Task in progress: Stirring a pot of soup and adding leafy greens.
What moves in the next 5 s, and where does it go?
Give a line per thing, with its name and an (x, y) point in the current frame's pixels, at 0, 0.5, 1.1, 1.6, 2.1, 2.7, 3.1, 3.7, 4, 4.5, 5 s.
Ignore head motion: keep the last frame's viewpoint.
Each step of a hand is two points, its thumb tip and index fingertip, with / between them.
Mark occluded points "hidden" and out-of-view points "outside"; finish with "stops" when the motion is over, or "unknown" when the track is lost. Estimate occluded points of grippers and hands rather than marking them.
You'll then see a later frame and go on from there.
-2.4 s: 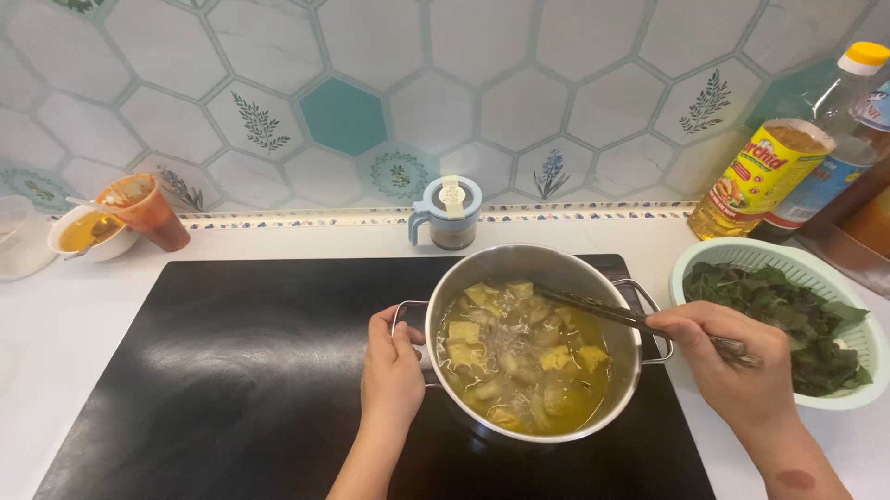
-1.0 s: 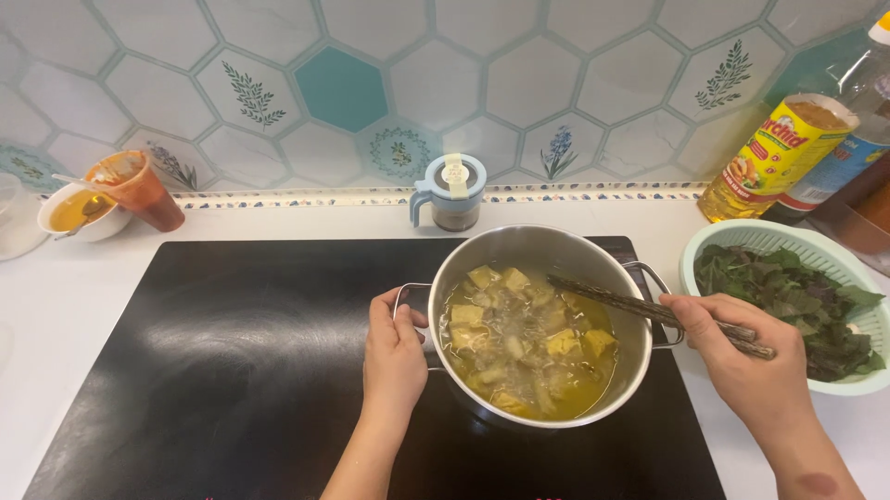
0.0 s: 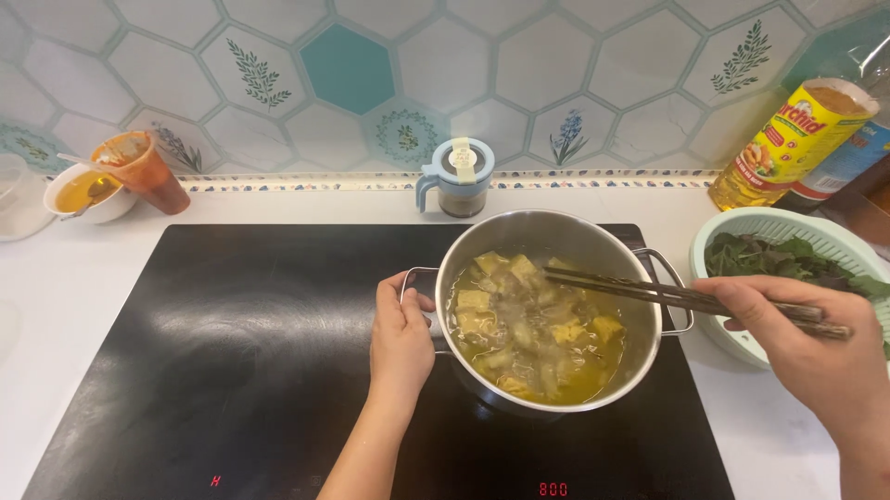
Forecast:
pair of dark wooden chopsticks: (693, 301) (583, 326) (603, 296) (607, 304) (625, 307) (716, 317) (705, 326) (710, 320) (744, 325) (707, 337) (723, 302)
right hand: (727, 289)/(709, 279) (613, 342)/(599, 322) (625, 313)/(611, 290) (628, 320)/(614, 296) (656, 321)/(638, 298) (762, 304)/(742, 301) (750, 312)/(724, 310) (759, 303)/(730, 303) (778, 293)/(759, 306) (722, 353)/(709, 332) (816, 231)/(759, 275)

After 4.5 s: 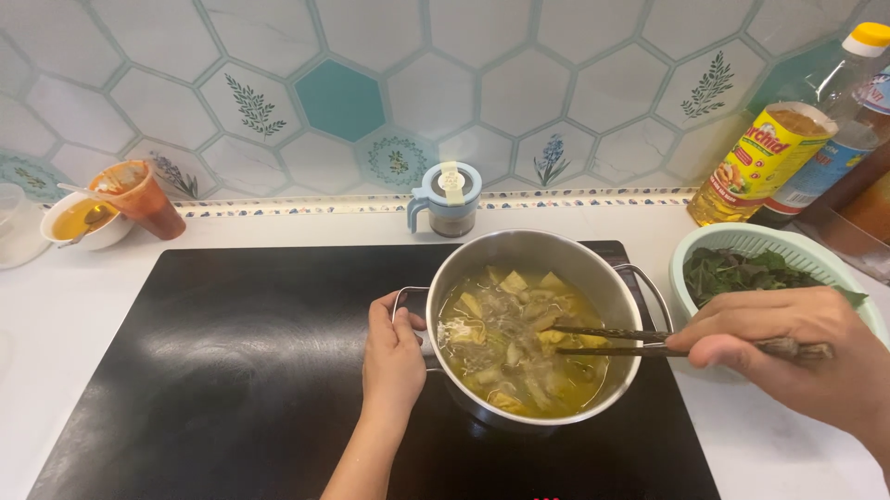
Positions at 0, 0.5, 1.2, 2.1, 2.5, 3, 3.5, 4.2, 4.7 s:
pair of dark wooden chopsticks: (681, 344) (698, 311) (711, 319) (632, 347) (593, 343) (600, 330) (617, 339) (615, 285) (610, 288)
right hand: (696, 358)/(684, 339) (778, 242)/(730, 285) (734, 285)/(719, 304) (667, 347)/(652, 333) (601, 339)/(611, 343) (643, 279)/(622, 310) (665, 293)/(644, 317) (640, 286)/(628, 281) (623, 295)/(610, 279)

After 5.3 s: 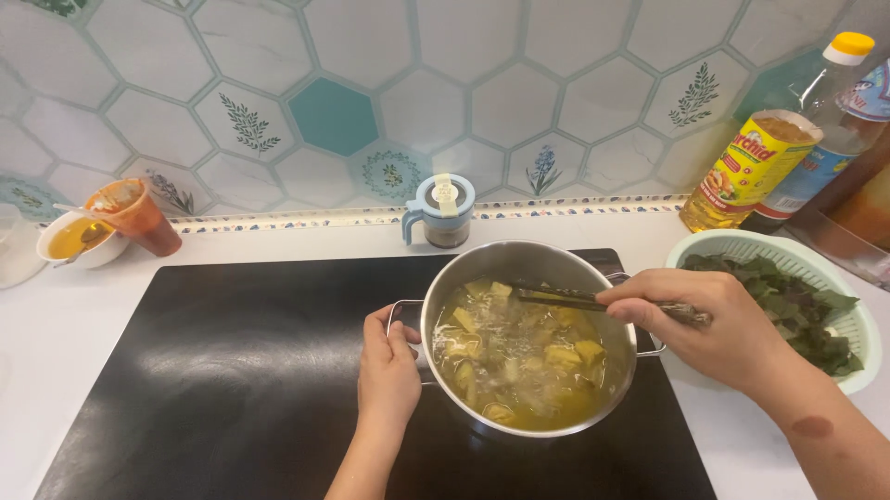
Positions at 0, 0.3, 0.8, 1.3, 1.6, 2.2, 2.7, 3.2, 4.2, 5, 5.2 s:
pair of dark wooden chopsticks: (609, 306) (666, 287) (665, 294) (667, 313) (697, 318) (668, 290) (626, 324) (622, 314) (647, 281) (607, 290) (622, 280)
right hand: (620, 311)/(609, 299) (674, 279)/(665, 273) (675, 289)/(666, 281) (665, 292)/(664, 293) (669, 277)/(684, 294) (642, 245)/(664, 273) (621, 252)/(631, 279) (597, 301)/(620, 306) (671, 234)/(657, 254) (635, 286)/(617, 285) (650, 269)/(635, 270)

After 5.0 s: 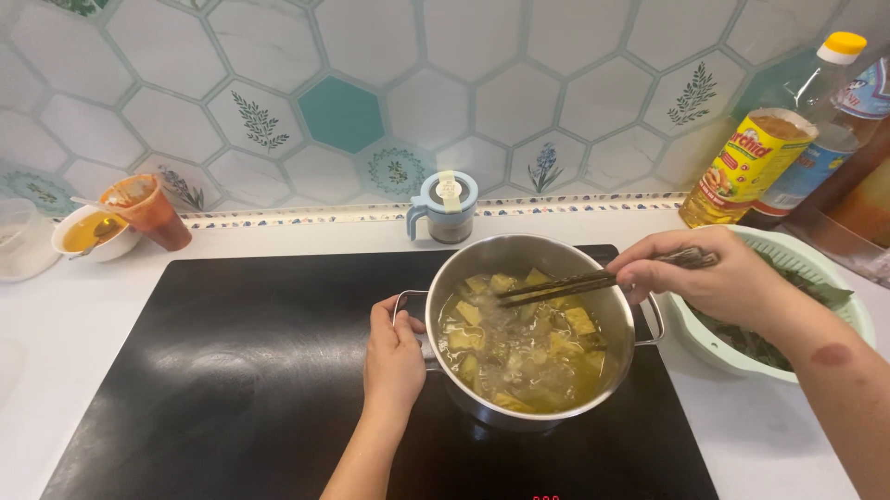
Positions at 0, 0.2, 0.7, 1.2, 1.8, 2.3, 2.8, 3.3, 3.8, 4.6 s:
pair of dark wooden chopsticks: (605, 279) (620, 270) (636, 274) (630, 292) (739, 206) (712, 237) (636, 250) (427, 233) (343, 268) (292, 270)
pale green plastic colander: (765, 303) (765, 303) (765, 303) (765, 303) (796, 293) (795, 320) (818, 239) (550, 220) (453, 230) (397, 221)
bunch of chopped leafy greens: (758, 319) (758, 319) (758, 319) (758, 319) (758, 319) (783, 307) (787, 239) (542, 216) (479, 210) (404, 225)
left hand: (404, 314)/(404, 304) (402, 314)/(404, 303) (410, 306)/(373, 284) (624, 264)/(648, 286) (758, 229)/(738, 231) (714, 279)/(706, 277) (719, 196)/(711, 209) (469, 207)/(473, 222) (375, 243)/(383, 254) (323, 246)/(333, 255)
right hand: (632, 275)/(615, 275) (646, 259)/(632, 261) (676, 255)/(653, 264) (654, 374)/(672, 331) (746, 302)/(790, 244) (770, 324)/(818, 246) (784, 281)/(793, 163) (581, 194)/(549, 156) (570, 156)/(542, 108) (570, 344)/(522, 298)

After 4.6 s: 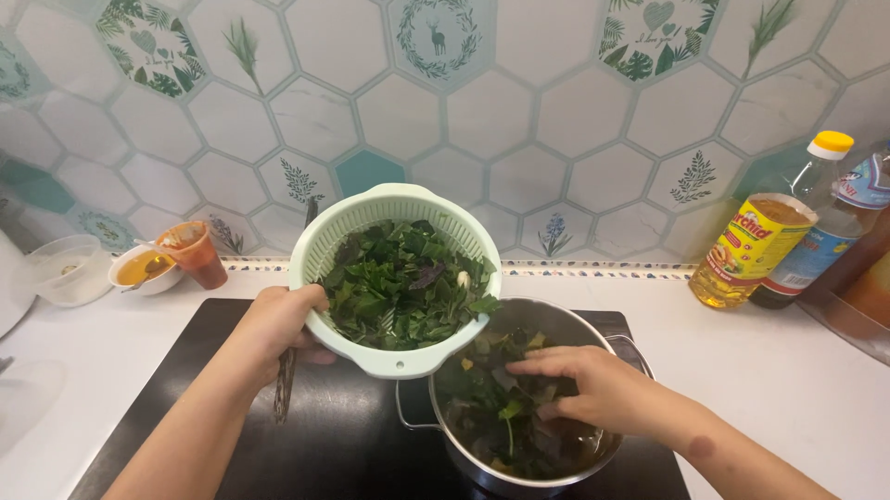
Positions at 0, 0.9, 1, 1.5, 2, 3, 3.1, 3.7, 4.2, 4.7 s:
pair of dark wooden chopsticks: (295, 319) (341, 325) (357, 327) (356, 336) (302, 322) (316, 325) (332, 324) (373, 322) (366, 324) (290, 318)
pale green plastic colander: (396, 281) (443, 289) (463, 292) (465, 300) (405, 285) (417, 285) (434, 284) (483, 292) (475, 295) (390, 283)
bunch of chopped leafy greens: (403, 285) (438, 292) (447, 304) (454, 306) (429, 287) (421, 297) (437, 296) (469, 317) (471, 307) (538, 337)
left hand: (324, 300)/(334, 308) (367, 304)/(378, 308) (381, 304)/(394, 310) (383, 306)/(396, 315) (330, 296)/(342, 309) (340, 300)/(352, 310) (356, 299)/(369, 306) (395, 293)/(414, 299) (388, 295)/(406, 303) (315, 292)/(331, 301)
right hand: (548, 416)/(505, 365) (453, 309)/(447, 217) (427, 330)/(420, 226) (462, 298)/(434, 282) (523, 249)/(507, 216) (522, 287)/(516, 267) (489, 335)/(465, 242) (424, 344)/(423, 281) (466, 305)/(452, 272) (536, 300)/(531, 269)

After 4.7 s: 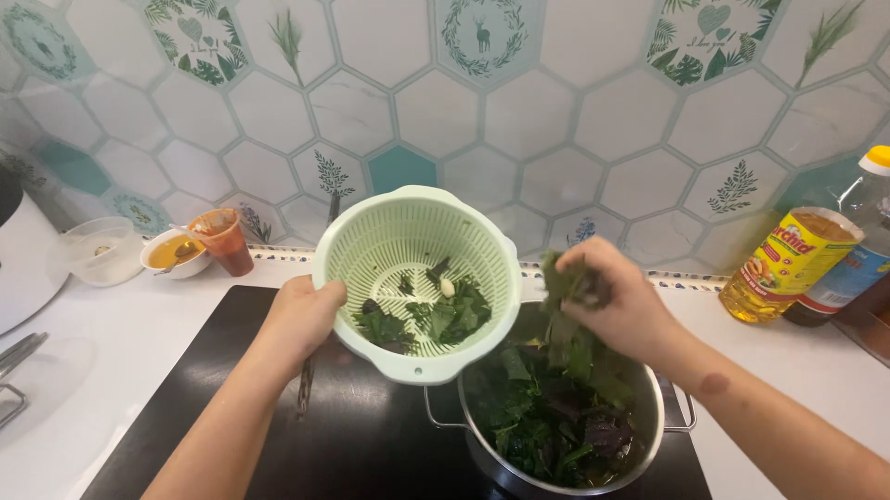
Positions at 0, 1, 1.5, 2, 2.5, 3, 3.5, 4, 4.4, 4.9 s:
pair of dark wooden chopsticks: (316, 314) (388, 313) (395, 309) (381, 315) (314, 313) (336, 315) (385, 316) (375, 316) (308, 316) (287, 328)
pale green plastic colander: (416, 283) (496, 285) (504, 279) (484, 290) (411, 280) (435, 285) (497, 299) (481, 293) (403, 276) (383, 284)
bunch of chopped leafy greens: (573, 347) (552, 412) stops
left hand: (342, 289)/(357, 299) (410, 287)/(430, 292) (418, 284)/(437, 289) (404, 289)/(421, 293) (335, 289)/(348, 293) (355, 290)/(367, 294) (404, 291)/(421, 297) (396, 289)/(414, 296) (328, 290)/(341, 294) (306, 304)/(323, 304)
right hand: (566, 307)/(563, 275) (485, 340)/(488, 263) (457, 337)/(436, 304) (503, 328)/(522, 344) (540, 389)/(531, 361) (553, 323)/(559, 316) (500, 337)/(475, 305) (540, 355)/(522, 360) (560, 358)/(541, 334) outside/(430, 497)

